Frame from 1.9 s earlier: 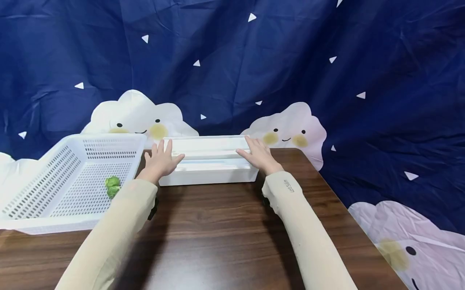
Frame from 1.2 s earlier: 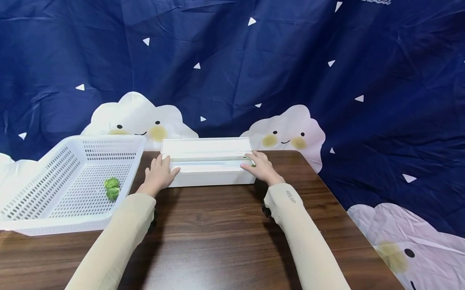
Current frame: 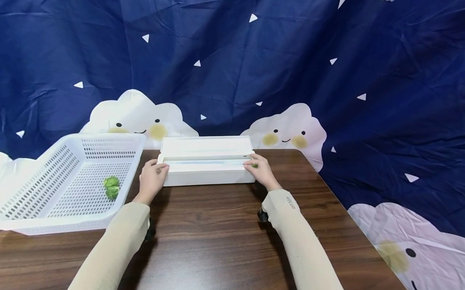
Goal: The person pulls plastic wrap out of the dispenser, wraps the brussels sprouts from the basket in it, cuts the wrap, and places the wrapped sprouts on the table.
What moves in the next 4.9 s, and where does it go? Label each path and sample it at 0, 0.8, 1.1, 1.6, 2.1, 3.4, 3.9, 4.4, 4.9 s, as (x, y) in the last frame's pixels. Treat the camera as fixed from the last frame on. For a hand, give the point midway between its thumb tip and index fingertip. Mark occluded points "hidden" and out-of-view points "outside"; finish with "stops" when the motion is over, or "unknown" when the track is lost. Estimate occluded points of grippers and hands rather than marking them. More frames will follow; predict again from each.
sheet of clear plastic wrap: (208, 164) (207, 163) (208, 161) (207, 159) (208, 156) (207, 155) (207, 159) (208, 168) (209, 186)
left hand: (172, 167) (171, 159) (172, 159) (170, 155) (168, 148) (160, 141) (156, 147) (156, 168) (158, 201)
right hand: (250, 165) (250, 159) (252, 157) (253, 152) (256, 147) (265, 145) (269, 155) (273, 176) (272, 202)

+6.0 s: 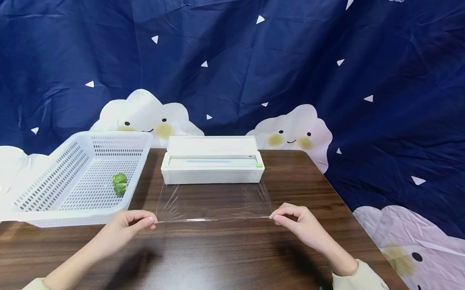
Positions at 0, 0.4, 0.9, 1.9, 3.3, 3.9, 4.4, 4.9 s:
sheet of clear plastic wrap: (214, 195) (213, 202) stops
left hand: (161, 220) (165, 236) (170, 240) (172, 241) (170, 238) (171, 237) (171, 232) (173, 215)
right hand: (277, 218) (273, 224) (267, 233) (265, 237) (264, 230) (267, 233) (266, 232) (264, 229)

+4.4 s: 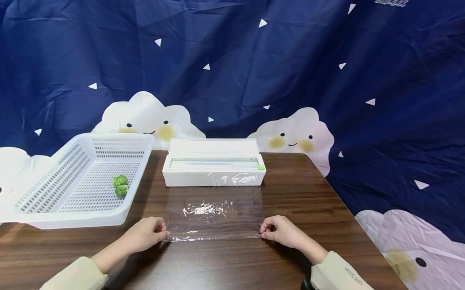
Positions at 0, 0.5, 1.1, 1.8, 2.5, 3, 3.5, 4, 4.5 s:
left hand: (172, 234) (174, 217) (145, 168) (114, 132) (105, 134) (128, 156) (123, 165) (125, 174) (127, 179)

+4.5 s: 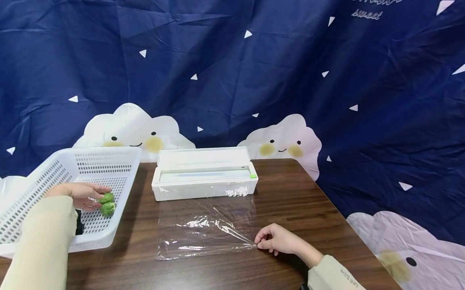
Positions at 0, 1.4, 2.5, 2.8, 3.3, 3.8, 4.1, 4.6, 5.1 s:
brussels sprout: (107, 198) (110, 170) (162, 161) (177, 167) (195, 184) (210, 206) (212, 217) (214, 224) (214, 225)
left hand: (113, 195) (117, 169) (167, 159) (183, 164) (201, 182) (216, 205) (220, 215) (223, 222) (223, 224)

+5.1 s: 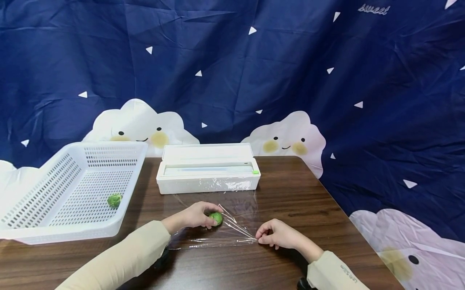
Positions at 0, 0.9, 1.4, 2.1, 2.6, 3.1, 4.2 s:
sheet of clear plastic wrap: (212, 216) (209, 216) (210, 214) (212, 212) (212, 208) stops
left hand: (225, 218) (193, 226) (174, 249) (175, 240) (176, 231) (178, 218) (180, 215)
right hand: (263, 240) (263, 241) (264, 241) (265, 239) (265, 229) (264, 217) (260, 213)

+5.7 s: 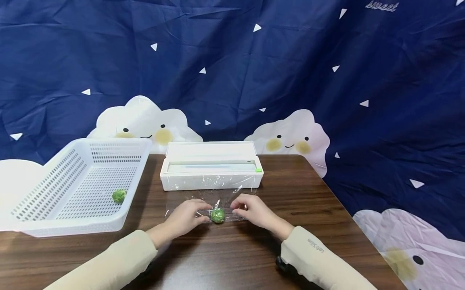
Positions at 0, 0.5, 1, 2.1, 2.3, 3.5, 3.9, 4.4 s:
brussels sprout: (217, 216) (217, 215) (217, 209) (217, 203) stops
sheet of clear plastic wrap: (215, 201) (215, 199) (214, 196) (215, 191) stops
left hand: (216, 212) (221, 215) (220, 208) (219, 206) (219, 204) (215, 203) (214, 203) (216, 200)
right hand: (238, 210) (224, 214) (224, 208) (225, 204) (225, 201) (228, 201) (228, 201) (230, 195)

